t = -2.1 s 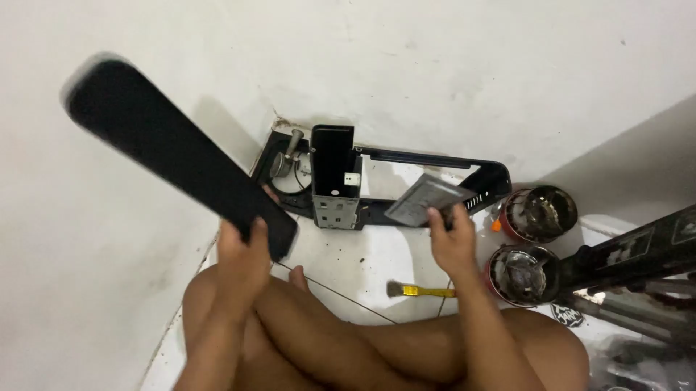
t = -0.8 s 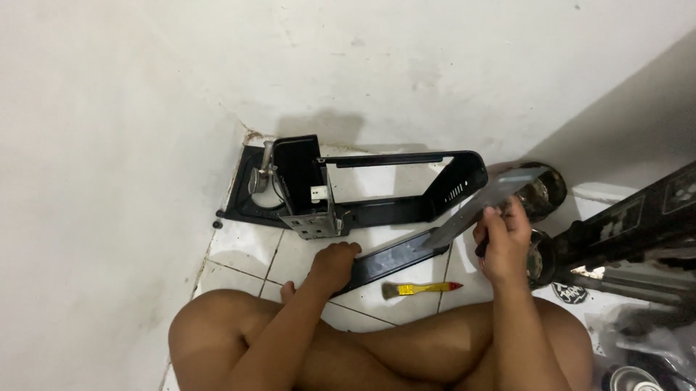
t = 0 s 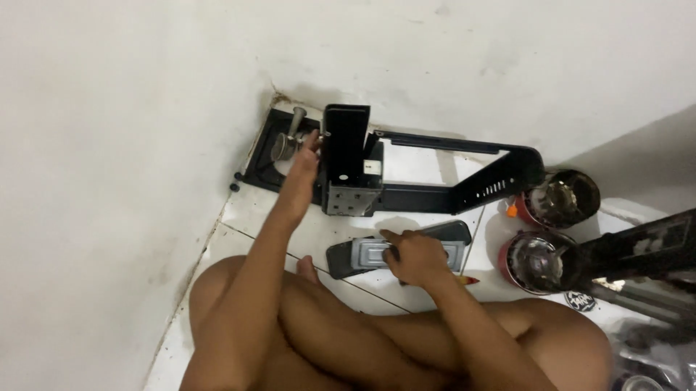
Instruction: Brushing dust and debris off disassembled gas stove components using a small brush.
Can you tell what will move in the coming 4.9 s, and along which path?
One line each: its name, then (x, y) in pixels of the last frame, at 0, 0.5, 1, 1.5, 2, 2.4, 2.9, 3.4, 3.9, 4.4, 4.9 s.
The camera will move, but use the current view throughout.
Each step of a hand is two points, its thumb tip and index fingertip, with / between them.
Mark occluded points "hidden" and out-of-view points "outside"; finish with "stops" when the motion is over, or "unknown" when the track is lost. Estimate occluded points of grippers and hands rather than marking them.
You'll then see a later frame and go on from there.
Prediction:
silver embossed metal plate: (407, 254) (397, 244) stops
black stove body frame: (424, 171) (427, 172) (430, 177) (430, 177) (431, 177) (431, 177) (431, 176) (431, 176) (430, 174) (436, 177) (446, 176)
black-handled screwdriver: (396, 256) (387, 250) (384, 251) (384, 251) (384, 251) (385, 252) (385, 251) (385, 251) (386, 191) (397, 175) (402, 171)
left hand: (309, 144)/(315, 128) (333, 171)/(319, 114) (340, 174)/(329, 122) (337, 168)/(327, 122) (337, 165)/(328, 120) (336, 164)/(328, 121) (336, 163)/(327, 119) (339, 159)/(325, 116) (334, 151)/(323, 119) (340, 171)/(331, 129) (374, 198)/(332, 128)
right hand: (389, 252)/(384, 236) (379, 250)/(376, 234) (375, 252)/(374, 238) (375, 255)/(375, 238) (376, 254)/(376, 238) (377, 255)/(376, 238) (377, 254)/(377, 236) (376, 248)/(379, 241) (365, 223)/(367, 139) (364, 201)/(376, 131) (370, 196)/(385, 129)

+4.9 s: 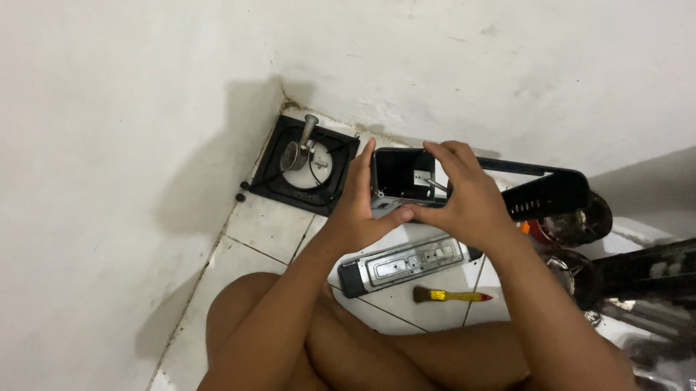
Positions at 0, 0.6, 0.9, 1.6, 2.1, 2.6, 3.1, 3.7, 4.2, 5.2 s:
long black plastic panel: (410, 266) (410, 266) (410, 266) (410, 266) (410, 266) (410, 266) (410, 266) (410, 257) (425, 227) (424, 229)
silver embossed metal plate: (412, 262) (412, 262) (412, 262) (412, 262) (412, 262) (412, 262) (412, 262) (415, 255) (432, 227) (418, 229)
black stove body frame: (472, 192) (474, 196) (482, 192) (491, 153) (489, 137) stops
black-handled screwdriver: (442, 188) (445, 187) (453, 171) (473, 114) (466, 120) hidden hidden (459, 291) (458, 291) (489, 304)
left hand: (413, 215)/(372, 139) (409, 210)/(379, 141) (406, 203)/(372, 140) (360, 157)/(337, 124) (357, 163)/(343, 131) (359, 161)/(347, 135) (378, 270)/(372, 243) (384, 283)/(385, 243) (394, 242)/(404, 207) (389, 247)/(378, 236)
right hand: (406, 212)/(425, 144) (409, 212)/(423, 150) (419, 200)/(438, 141) (437, 143)/(467, 94) (436, 139)/(463, 84) (449, 165)/(483, 117) (442, 300)/(442, 282) (430, 300)/(429, 278) (427, 293)/(424, 276) (450, 295)/(443, 274)

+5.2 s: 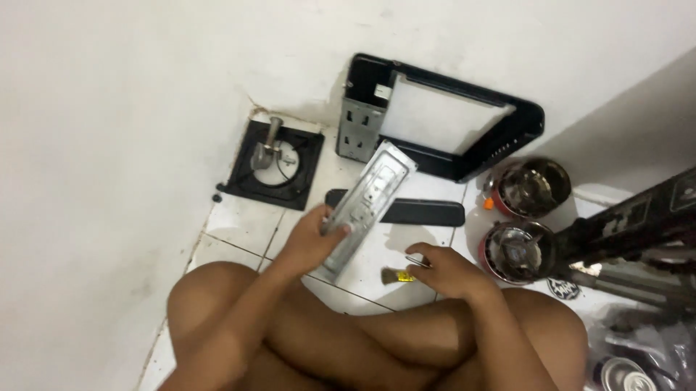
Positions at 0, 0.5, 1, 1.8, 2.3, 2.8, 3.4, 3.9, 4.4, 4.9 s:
silver embossed metal plate: (364, 209) (296, 227) (258, 268) (334, 239) (332, 238) (309, 245) (308, 232) (284, 215) (304, 215) (299, 220)
small yellow brush: (406, 276) (406, 276) (406, 276) (406, 276) (406, 276) (406, 276) (414, 282) (406, 255) (408, 262) (420, 257)
black-handled screwdriver: (421, 262) (387, 291) outside (375, 303) (401, 270) (373, 280) (344, 287) (318, 294) stops
left hand: (347, 231)/(339, 224) (311, 257)/(307, 235) (309, 314)/(304, 287) (336, 263)/(334, 267) (339, 258)/(337, 263) (298, 236)/(315, 229) (267, 219)/(333, 196) (273, 214)/(322, 202) (289, 216)/(343, 211) (284, 227)/(339, 216)
right hand: (412, 270)/(409, 255) (412, 264)/(406, 244) (380, 331)/(369, 310) (433, 249)/(431, 258) (444, 238)/(436, 242) (396, 276)/(388, 246) (419, 287)/(422, 266) (414, 263)/(422, 260) (406, 276)/(407, 244) (414, 252)/(405, 246)

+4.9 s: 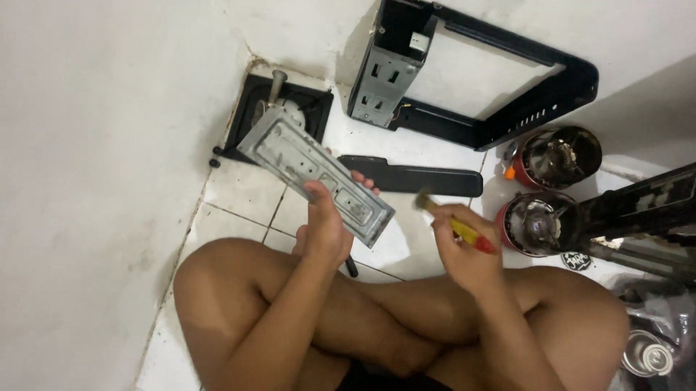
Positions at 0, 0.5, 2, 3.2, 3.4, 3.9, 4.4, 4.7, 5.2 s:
silver embossed metal plate: (316, 177) (308, 181) (297, 169) (298, 167) (299, 165) (300, 164) (299, 171) (320, 171) (341, 171)
small yellow brush: (457, 225) (429, 240) (369, 245) (366, 243) (365, 243) (373, 229) (432, 217) (427, 232) (420, 240)
left hand: (296, 185)/(356, 175) (282, 186)/(345, 170) (273, 177)/(333, 161) (286, 172)/(310, 146) (288, 170)/(311, 145) (294, 166)/(318, 144) (274, 170)/(307, 139) (323, 171)/(334, 146) (294, 173)/(353, 144)
right hand: (439, 217)/(430, 211) (413, 233)/(405, 228) (374, 247)/(368, 240) (372, 244)/(368, 237) (372, 248)/(359, 227) (374, 234)/(370, 228) (439, 214)/(440, 191) (420, 210)/(406, 211) (411, 219)/(412, 243)

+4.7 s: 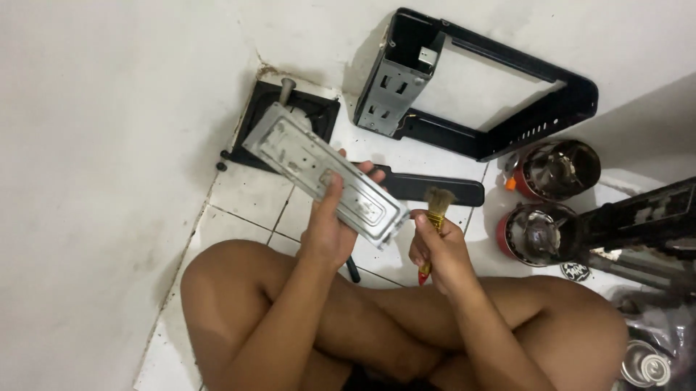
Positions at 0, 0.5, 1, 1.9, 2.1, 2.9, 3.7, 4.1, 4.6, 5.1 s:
silver embossed metal plate: (326, 176) (347, 176) (343, 177) (408, 208) (408, 215) (401, 234) (400, 234) (408, 237) (407, 221) (423, 221)
small yellow brush: (432, 234) (424, 240) (423, 241) (445, 202) (430, 204) (419, 207) (406, 221) (437, 200) (459, 226) (458, 228)
left hand: (330, 176)/(340, 152) (303, 177)/(359, 150) (301, 174)/(365, 155) (389, 198)/(414, 244) (393, 203)/(414, 249) (394, 220)/(408, 252) (394, 222)/(410, 257) (405, 223)/(416, 255) (392, 208)/(419, 233) (416, 228)/(422, 252)
right hand: (423, 215)/(409, 217) (414, 224)/(415, 247) (403, 231)/(403, 240) (442, 211)/(450, 177) (427, 213)/(426, 186) (418, 217)/(419, 189) (407, 235)/(403, 206) (436, 211)/(435, 186) (442, 207)/(438, 209) (443, 208)/(445, 212)

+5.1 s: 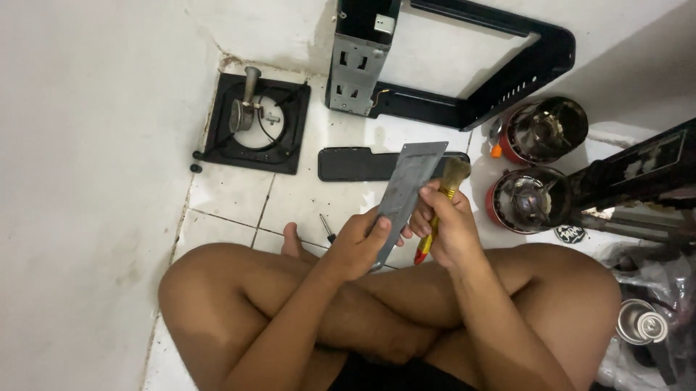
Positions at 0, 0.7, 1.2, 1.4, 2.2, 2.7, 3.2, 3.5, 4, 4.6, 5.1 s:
silver embossed metal plate: (400, 204) (399, 204) (399, 206) (399, 205) (373, 200) (367, 197) (361, 192) (358, 189) stops
small yellow brush: (439, 209) (439, 210) (438, 211) (438, 211) (447, 207) (446, 209) (428, 209) (428, 200) (427, 200) (446, 186) (457, 185)
left hand: (390, 213)/(401, 237) (383, 209)/(403, 234) (389, 210)/(400, 240) (388, 210)/(401, 240) (344, 186)/(400, 212) (325, 179)/(396, 202) (330, 179)/(385, 181) (326, 179)/(379, 176) (360, 190)/(360, 177) (377, 204)/(363, 185) (384, 202)/(369, 187)
right hand: (422, 189)/(425, 193) (420, 195)/(425, 191) (419, 193)/(425, 197) (421, 191)/(424, 197) (439, 184)/(433, 185) (431, 185)/(425, 186) (421, 194)/(427, 168) (424, 197)/(435, 160) (419, 199)/(413, 209) (441, 184)/(441, 178) (449, 180)/(454, 176)

